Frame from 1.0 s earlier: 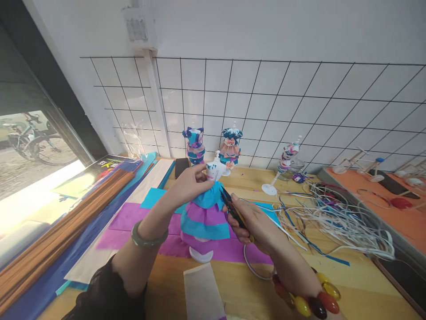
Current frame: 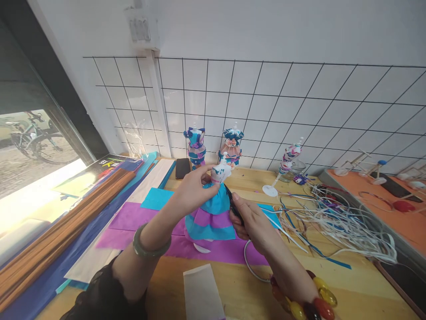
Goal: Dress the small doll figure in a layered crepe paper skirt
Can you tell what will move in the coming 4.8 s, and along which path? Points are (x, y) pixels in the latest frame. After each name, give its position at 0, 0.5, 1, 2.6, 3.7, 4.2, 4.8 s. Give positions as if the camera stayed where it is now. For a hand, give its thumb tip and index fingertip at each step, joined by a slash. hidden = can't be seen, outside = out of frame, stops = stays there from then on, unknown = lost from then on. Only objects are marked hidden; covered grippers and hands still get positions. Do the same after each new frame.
doll figure in blue and purple paper skirt: (212, 207) (212, 207) (208, 206) (214, 219) (230, 236) stops
black and yellow snips: (232, 203) (233, 204) (247, 192) (245, 239) (250, 262) stops
left hand: (220, 185)/(221, 167) (219, 185)/(222, 168) (213, 182)/(215, 176) (221, 192)/(220, 190) (239, 204)/(241, 175) (235, 205)/(239, 191) (235, 210)/(239, 198)
right hand: (231, 192)/(236, 214) (231, 193)/(238, 216) (246, 185)/(240, 197) (236, 206)/(234, 211) (242, 209)/(240, 210) (240, 210)/(235, 207) (233, 213)/(243, 210)

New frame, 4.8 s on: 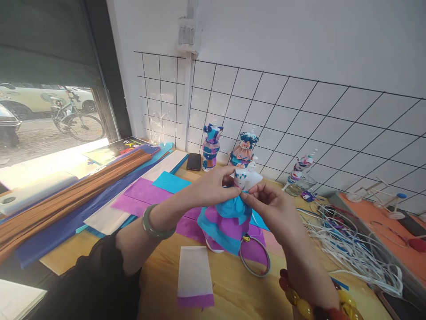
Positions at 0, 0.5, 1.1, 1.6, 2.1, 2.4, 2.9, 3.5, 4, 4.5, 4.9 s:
doll figure in blue and purple paper skirt: (231, 212) (229, 219) (227, 210) (224, 197) (225, 200) (224, 201) (226, 200) (231, 200) (235, 204) (234, 211) (232, 212)
left hand: (242, 191)/(248, 184) (242, 192)/(246, 188) (238, 182)/(232, 181) (232, 171)/(228, 172) (234, 173)/(232, 172) (235, 174)/(234, 173) (230, 181)/(241, 168) (229, 179)/(240, 156) (236, 185)/(242, 158) (246, 187)/(245, 158) (244, 188)/(244, 160)
right hand: (241, 192)/(249, 196) (240, 196)/(252, 200) (247, 187)/(251, 191) (239, 194)/(243, 192) (241, 190)/(237, 184) (236, 192)/(227, 184) (236, 191)/(228, 183) (240, 188)/(235, 183) (242, 186)/(240, 186) (249, 186)/(243, 187) (249, 188)/(241, 186)

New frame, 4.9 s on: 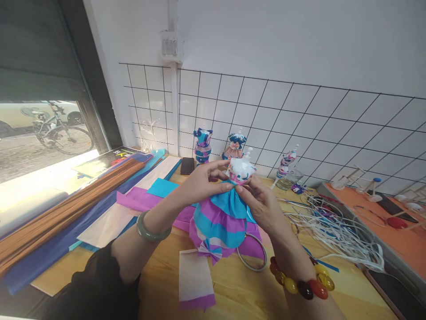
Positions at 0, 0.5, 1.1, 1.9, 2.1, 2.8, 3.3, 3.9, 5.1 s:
doll figure in blue and purple paper skirt: (224, 211) (223, 212) (223, 212) (229, 204) (244, 190) (235, 175) (220, 171) stops
black and yellow snips: (238, 230) (238, 230) (238, 230) (238, 230) (238, 230) (238, 230) (238, 230) (238, 230) (282, 225)
left hand: (233, 187)/(232, 160) (233, 188)/(232, 159) (232, 189)/(230, 161) (234, 188)/(233, 158) (230, 184)/(229, 157) (206, 214)/(199, 211) (207, 215)/(198, 211) (208, 213)/(198, 212) (215, 216)/(205, 208)
right hand: (237, 186)/(231, 185) (236, 188)/(229, 186) (235, 188)/(228, 188) (239, 187)/(234, 186) (254, 179)/(251, 176) (246, 164)/(245, 164) (224, 158)/(224, 160) (240, 173)/(239, 172) (282, 232)/(284, 229)

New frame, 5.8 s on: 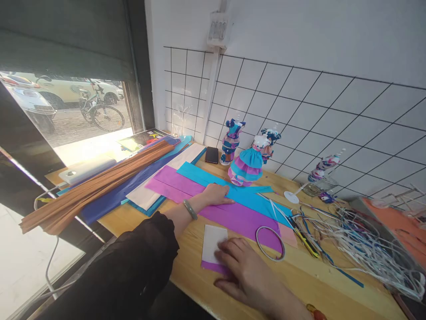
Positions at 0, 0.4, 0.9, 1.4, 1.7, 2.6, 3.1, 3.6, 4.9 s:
small white and purple paper piece: (215, 248) (217, 240) (250, 216) (254, 214) (254, 222) (233, 237) (233, 237) (235, 237) (246, 249)
short blue crepe paper strip: (254, 201) (254, 201) (254, 201) (254, 201) (254, 201) (254, 201) (254, 201) (259, 202) (257, 209)
left hand: (235, 204)/(226, 195) (234, 200)/(227, 196) (243, 188)/(253, 208) (252, 218)/(256, 213) (252, 224)/(255, 220) (230, 188)/(229, 189) (240, 201)/(237, 198) (241, 197)/(243, 198) (232, 188)/(235, 183)
right hand: (217, 281)/(214, 257) (229, 258)/(219, 258) (262, 223)/(260, 228) (267, 222)/(264, 221) (262, 223)/(258, 221) (242, 237)/(236, 238) (242, 237)/(235, 233) (247, 232)/(239, 226) (273, 220)/(273, 219)

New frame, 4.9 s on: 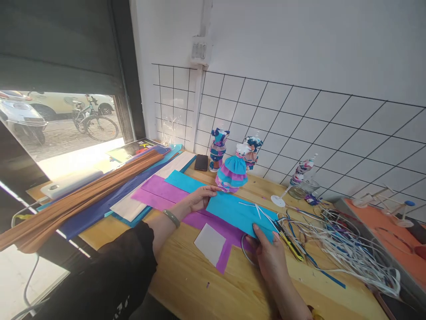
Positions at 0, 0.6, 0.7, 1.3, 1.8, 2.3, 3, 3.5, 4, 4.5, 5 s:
coil of white wire: (250, 250) (250, 250) (250, 250) (250, 250) (250, 250) (250, 250) (250, 250) (252, 247) (250, 242) (267, 252) (269, 249)
short blue crepe paper strip: (241, 215) (217, 236) (209, 244) (209, 237) (208, 241) stops
long purple crepe paper sheet: (197, 216) (197, 216) (197, 216) (197, 216) (197, 216) (197, 216) (195, 206) (191, 207) (190, 205) (194, 201) (193, 201)
left hand: (217, 195)/(221, 190) (211, 186)/(211, 183) (210, 185)/(210, 183) (216, 195)/(217, 190) (222, 220)/(222, 211) (224, 219)/(223, 214) (223, 218)/(223, 203) (220, 210)/(218, 206) (215, 201)/(214, 199) (215, 198)/(212, 198) (211, 194)/(210, 193)
right hand: (255, 225)/(257, 225) (235, 242)/(236, 249) (230, 248)/(230, 255) (241, 231)/(241, 223) (240, 244)/(237, 237) (251, 233)/(249, 232) (260, 232)/(260, 238) (259, 232)/(258, 234) (256, 237)/(253, 235) (271, 243)/(270, 249) (252, 229)/(247, 222)

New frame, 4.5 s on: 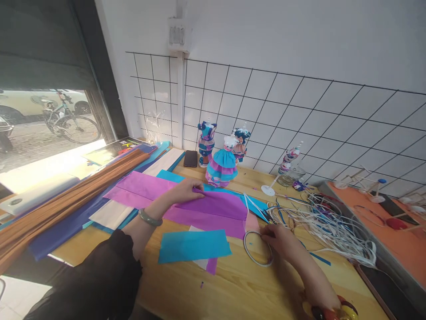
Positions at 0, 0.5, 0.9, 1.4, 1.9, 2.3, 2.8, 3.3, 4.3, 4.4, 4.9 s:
coil of white wire: (258, 248) (257, 247) (270, 254) (270, 256) (256, 247) (255, 246) (256, 243) (246, 242) (231, 236) (231, 235) (234, 239)
long purple crepe paper sheet: (180, 202) (179, 202) (169, 191) (181, 201) (179, 217) (176, 216) (176, 213) (175, 213) (173, 210) stops
left hand: (205, 195)/(202, 196) (200, 191)/(199, 190) (191, 180)/(191, 180) (201, 191)/(202, 190) (206, 203)/(208, 198) (217, 216)/(219, 212) (224, 226)/(226, 221) (233, 231)/(234, 225) (237, 228)/(232, 230) (237, 226)/(232, 228) (234, 226)/(231, 228)
right hand: (263, 233)/(262, 239) (244, 223)/(239, 215) (266, 223)/(265, 217) (275, 227)/(271, 225) (276, 227)/(271, 218) (264, 221)/(260, 210) (263, 222)/(260, 205) (253, 225)/(252, 201) (253, 214)/(253, 203) (257, 214)/(258, 202) (245, 224)/(240, 219)

